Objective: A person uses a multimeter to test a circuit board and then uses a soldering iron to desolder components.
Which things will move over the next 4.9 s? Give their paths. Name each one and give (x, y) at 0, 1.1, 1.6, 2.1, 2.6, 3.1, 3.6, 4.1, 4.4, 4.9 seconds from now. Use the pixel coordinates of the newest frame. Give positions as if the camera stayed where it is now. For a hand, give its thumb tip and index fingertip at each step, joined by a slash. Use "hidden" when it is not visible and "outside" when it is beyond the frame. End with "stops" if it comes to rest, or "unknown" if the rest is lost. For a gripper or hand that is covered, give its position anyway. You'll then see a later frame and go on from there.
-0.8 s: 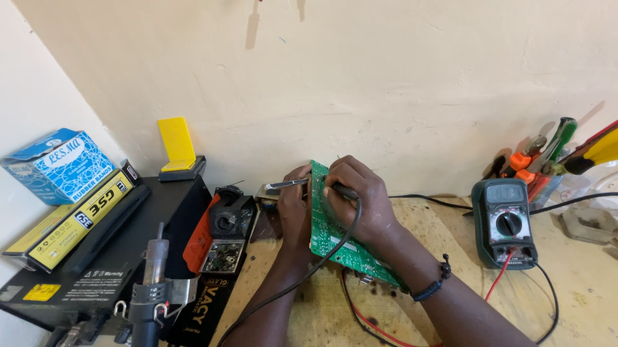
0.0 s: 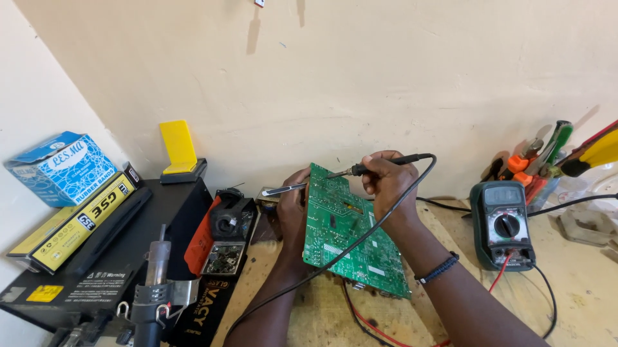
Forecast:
green circuit board: (348, 236) (349, 236) (350, 235) (351, 237) (345, 242) (346, 252) (364, 242) (360, 234) (363, 234) (371, 261)
black soldering iron: (367, 168) (365, 170) (364, 168) (365, 172) (345, 160) (317, 172) (311, 175) (296, 196) (285, 213) (355, 164)
metal tweezers: (284, 189) (281, 192) (281, 193) (282, 193) (287, 193) (290, 194) (285, 194) (279, 195) (292, 195) (303, 193)
left hand: (309, 182)/(308, 167) (312, 184)/(310, 171) (317, 189)/(309, 172) (312, 184)/(307, 170) (315, 187)/(313, 180) (317, 196)/(322, 193) (315, 195)/(319, 209) (309, 202)/(316, 206) (313, 202)/(315, 201) (328, 199)/(326, 199)
right hand: (366, 159)/(368, 161) (364, 162)/(366, 160) (362, 161)/(365, 160) (364, 165)/(367, 164) (336, 171)/(331, 162) (311, 185)/(298, 171) (310, 191)/(296, 176) (297, 212)/(277, 196) (292, 231)/(272, 215) (349, 175)/(342, 169)

